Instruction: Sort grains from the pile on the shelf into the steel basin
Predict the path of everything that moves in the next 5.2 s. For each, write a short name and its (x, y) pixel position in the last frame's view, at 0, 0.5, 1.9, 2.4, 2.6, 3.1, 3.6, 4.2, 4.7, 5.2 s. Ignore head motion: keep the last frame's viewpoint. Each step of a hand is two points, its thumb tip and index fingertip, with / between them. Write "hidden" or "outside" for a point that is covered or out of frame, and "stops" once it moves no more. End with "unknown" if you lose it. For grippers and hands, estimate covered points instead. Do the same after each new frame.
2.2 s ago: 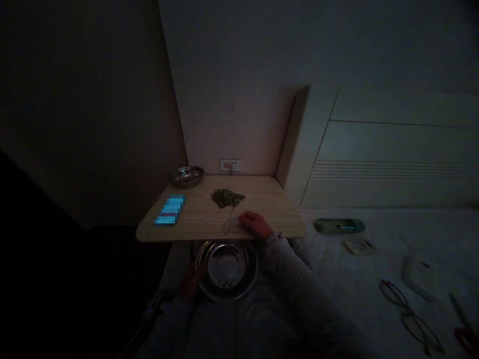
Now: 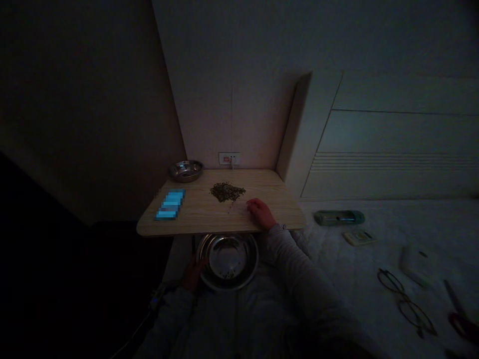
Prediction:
clear plastic scraper: (240, 208) (243, 199) (236, 204) (236, 204) (235, 203) (234, 203) (232, 203) (231, 205) stops
right hand: (249, 206)/(246, 205) (251, 199)/(249, 195) (246, 204)/(243, 200) (247, 202)/(244, 198) (245, 202)/(242, 197) (244, 205)/(241, 197) (242, 205)/(240, 198) (243, 208)/(239, 200) (243, 210)/(238, 203) (243, 212)/(238, 206)

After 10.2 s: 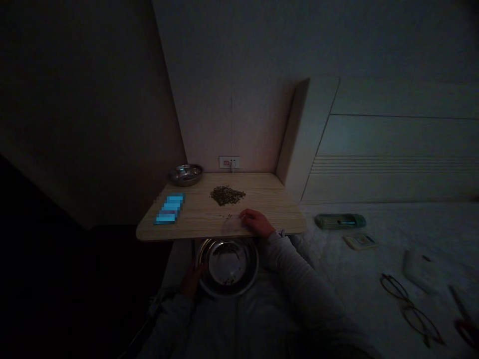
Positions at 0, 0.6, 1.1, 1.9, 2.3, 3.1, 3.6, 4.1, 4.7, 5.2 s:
clear plastic scraper: (231, 222) (236, 213) (235, 213) (233, 218) (231, 218) (215, 220) (214, 227) (232, 216) stops
right hand: (245, 220)/(240, 218) (247, 216)/(243, 211) (247, 216)/(243, 211) (246, 218)/(242, 215) (244, 219)/(241, 215) (228, 221)/(223, 216) (226, 223)/(220, 220) (246, 217)/(241, 212) (246, 219)/(241, 215) (245, 220)/(241, 216)

